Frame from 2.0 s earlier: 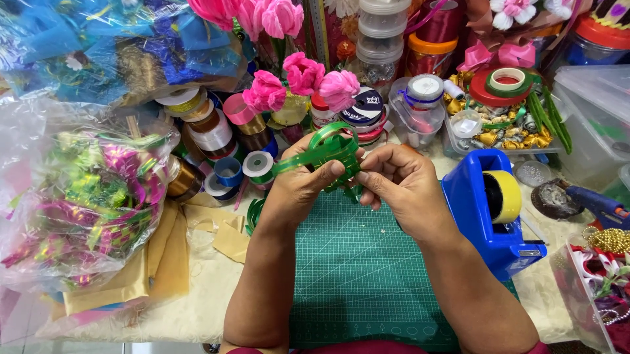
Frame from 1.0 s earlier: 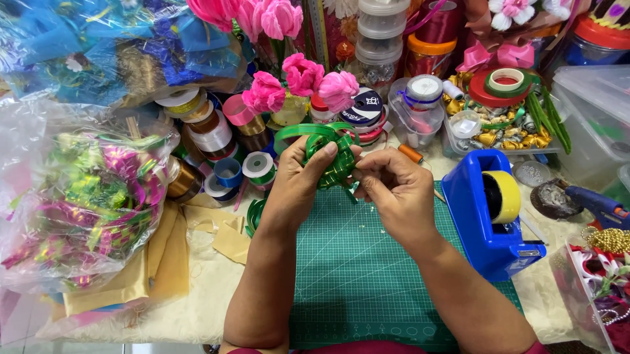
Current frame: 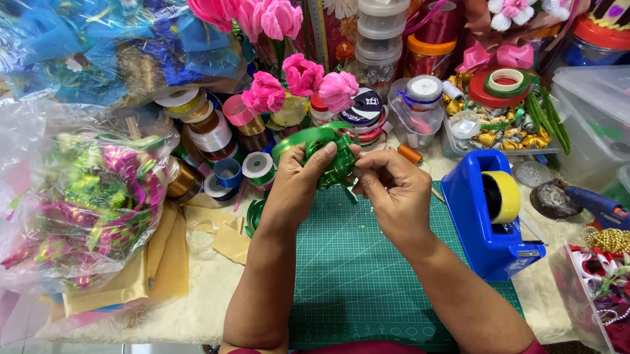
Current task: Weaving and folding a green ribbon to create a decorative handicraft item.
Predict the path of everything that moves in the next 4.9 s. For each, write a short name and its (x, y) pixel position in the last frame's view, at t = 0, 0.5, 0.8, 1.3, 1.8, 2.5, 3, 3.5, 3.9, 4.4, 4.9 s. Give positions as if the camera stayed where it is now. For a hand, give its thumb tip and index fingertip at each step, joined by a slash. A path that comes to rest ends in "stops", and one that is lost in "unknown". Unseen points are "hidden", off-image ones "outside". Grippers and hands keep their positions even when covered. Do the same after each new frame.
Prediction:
green woven ribbon piece: (332, 158) (332, 158) (333, 159) (333, 159) (327, 155) (339, 157) (348, 162) (369, 180) (369, 183) (369, 189) (363, 194)
left hand: (339, 141)/(345, 137) (338, 146)/(341, 129) (338, 147)/(343, 129) (341, 147)/(344, 128) (327, 140)/(332, 121) (349, 148)/(349, 129) (365, 163)/(366, 143) (381, 180)/(386, 166) (383, 178)/(389, 165) (381, 184)/(388, 172) (375, 186)/(384, 193)
right hand: (354, 164)/(354, 165) (356, 165)/(358, 164) (357, 165)/(359, 162) (360, 171)/(370, 160) (362, 175)/(368, 171) (365, 164)/(364, 163) (368, 165)/(367, 152) (402, 149)/(406, 151) (418, 135)/(419, 140) (421, 136)/(418, 152) (399, 220)/(383, 193)

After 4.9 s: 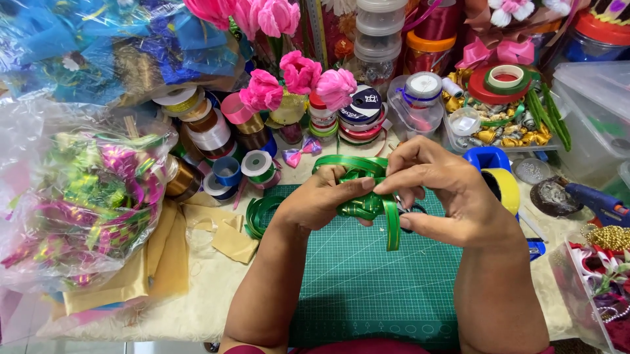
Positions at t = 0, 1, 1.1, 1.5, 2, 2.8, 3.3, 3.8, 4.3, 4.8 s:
left hand: (373, 184)/(382, 191) (374, 179)/(382, 183) (374, 180)/(385, 181) (374, 182)/(383, 191) (373, 180)/(382, 192) (371, 184)/(382, 184) (371, 181)/(376, 184) (370, 181)/(382, 178) (366, 181)/(374, 186) (368, 187)/(379, 192)
right hand: (397, 218)/(380, 190) (397, 205)/(377, 197) (389, 199)/(375, 192) (393, 199)/(376, 192) (391, 199)/(379, 192) (373, 204)/(381, 191) (372, 183)/(405, 201) (382, 170)/(414, 201) (382, 196)/(375, 190) (389, 201)/(370, 199)

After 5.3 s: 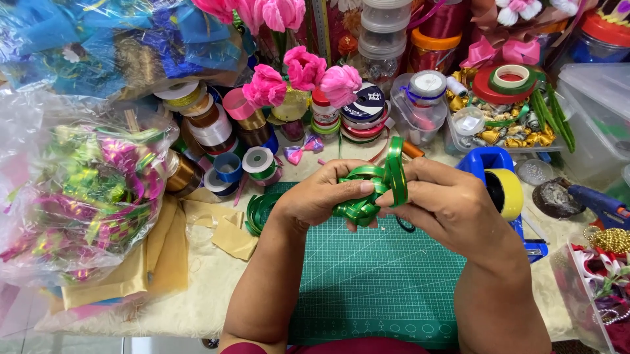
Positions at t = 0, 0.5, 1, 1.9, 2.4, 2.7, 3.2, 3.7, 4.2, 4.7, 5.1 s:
green woven ribbon piece: (361, 196) (357, 191) (354, 182) (356, 184) (362, 188) (370, 180) (376, 198) (376, 198) (364, 183) (347, 155) (350, 153)
left hand: (372, 186)/(386, 184) (369, 183)/(381, 174) (364, 176)/(375, 164) (373, 194)/(381, 164) (357, 187)/(385, 165) (348, 141)/(404, 171) (373, 158)/(415, 216) (377, 186)/(413, 189) (363, 169)/(392, 179) (339, 143)/(335, 131) (348, 142)/(359, 126)
right hand: (388, 210)/(381, 198) (373, 205)/(401, 216) (373, 175)/(394, 192) (374, 186)/(380, 167) (382, 188)/(385, 164) (399, 185)/(411, 154) (411, 206)/(417, 182) (398, 200)/(407, 168) (450, 149)/(470, 142) (423, 169)/(429, 165) (419, 181)/(392, 180)

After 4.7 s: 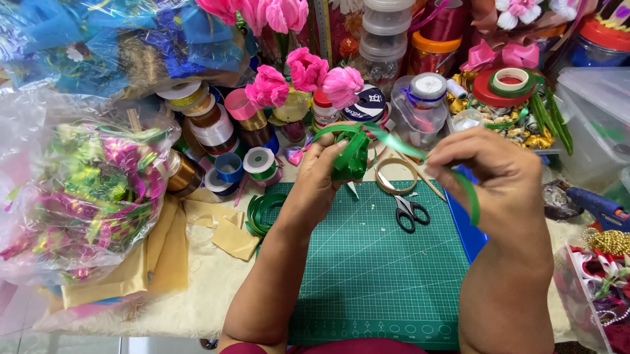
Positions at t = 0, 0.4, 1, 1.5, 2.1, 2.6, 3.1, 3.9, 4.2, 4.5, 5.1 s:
green woven ribbon piece: (350, 155) (353, 154) (373, 161) (359, 152) (345, 150) (348, 153) (351, 154) (346, 155) (349, 155) (354, 159) (339, 151)
left hand: (342, 144)/(337, 132) (351, 143)/(362, 127) (372, 151)/(379, 132) (353, 141)/(362, 127) (336, 138)/(346, 120) (341, 140)/(353, 122) (344, 142)/(354, 121) (338, 138)/(355, 127) (342, 138)/(358, 128) (347, 145)/(364, 130) (328, 137)/(346, 120)
right hand: (426, 170)/(432, 166) (422, 182)/(395, 180) (396, 154)/(411, 136) (453, 167)/(480, 139) (423, 195)/(405, 127) (391, 165)/(398, 136) (419, 139)/(414, 139) (393, 186)/(383, 181) (400, 159)/(396, 137) (391, 150)/(397, 118) (411, 147)/(425, 141)

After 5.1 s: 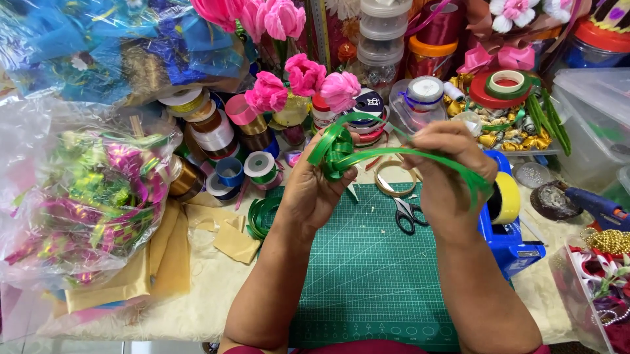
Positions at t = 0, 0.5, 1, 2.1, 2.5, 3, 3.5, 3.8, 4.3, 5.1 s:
green woven ribbon piece: (337, 153) (359, 160) (369, 161) (375, 174) (375, 172) (361, 157) (344, 150) (338, 146) (334, 145) (340, 149)
left hand: (326, 140)/(343, 124) (353, 150)/(359, 132) (368, 156)/(370, 134) (368, 162)/(382, 148) (371, 160)/(384, 146) (349, 144)/(360, 132) (332, 137)/(341, 126) (324, 135)/(335, 125) (317, 133)/(325, 125) (324, 138)/(333, 126)
right hand: (406, 149)/(420, 142) (365, 165)/(370, 167) (388, 147)/(392, 149) (393, 167)/(389, 144) (388, 175)/(391, 138) (383, 173)/(395, 120) (372, 180)/(381, 139) (375, 177)/(390, 129) (355, 181)/(359, 166) (371, 154)/(376, 161)

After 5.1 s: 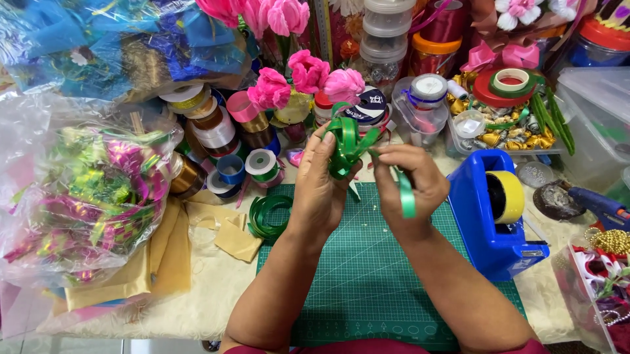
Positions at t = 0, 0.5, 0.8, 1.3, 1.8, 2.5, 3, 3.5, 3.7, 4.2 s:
green woven ribbon piece: (344, 147) (350, 145) (359, 148) (367, 155) (373, 161) (375, 165) (368, 162) stops
left hand: (328, 136)/(337, 124) (336, 136)/(341, 122) (347, 140)/(353, 125) (356, 143)/(366, 130) (363, 149)/(376, 138) (365, 151)/(377, 139) (356, 147)/(367, 135) (364, 148)/(373, 128) (363, 147)/(373, 131) (358, 145)/(369, 130)
right hand: (376, 152)/(380, 160) (372, 150)/(367, 148) (373, 149)/(371, 145) (379, 155)/(377, 151) (381, 165)/(375, 169) (383, 197)/(368, 185) (382, 181)/(369, 174) (376, 182)/(371, 175) (374, 181)/(373, 177) (370, 182)/(366, 167)

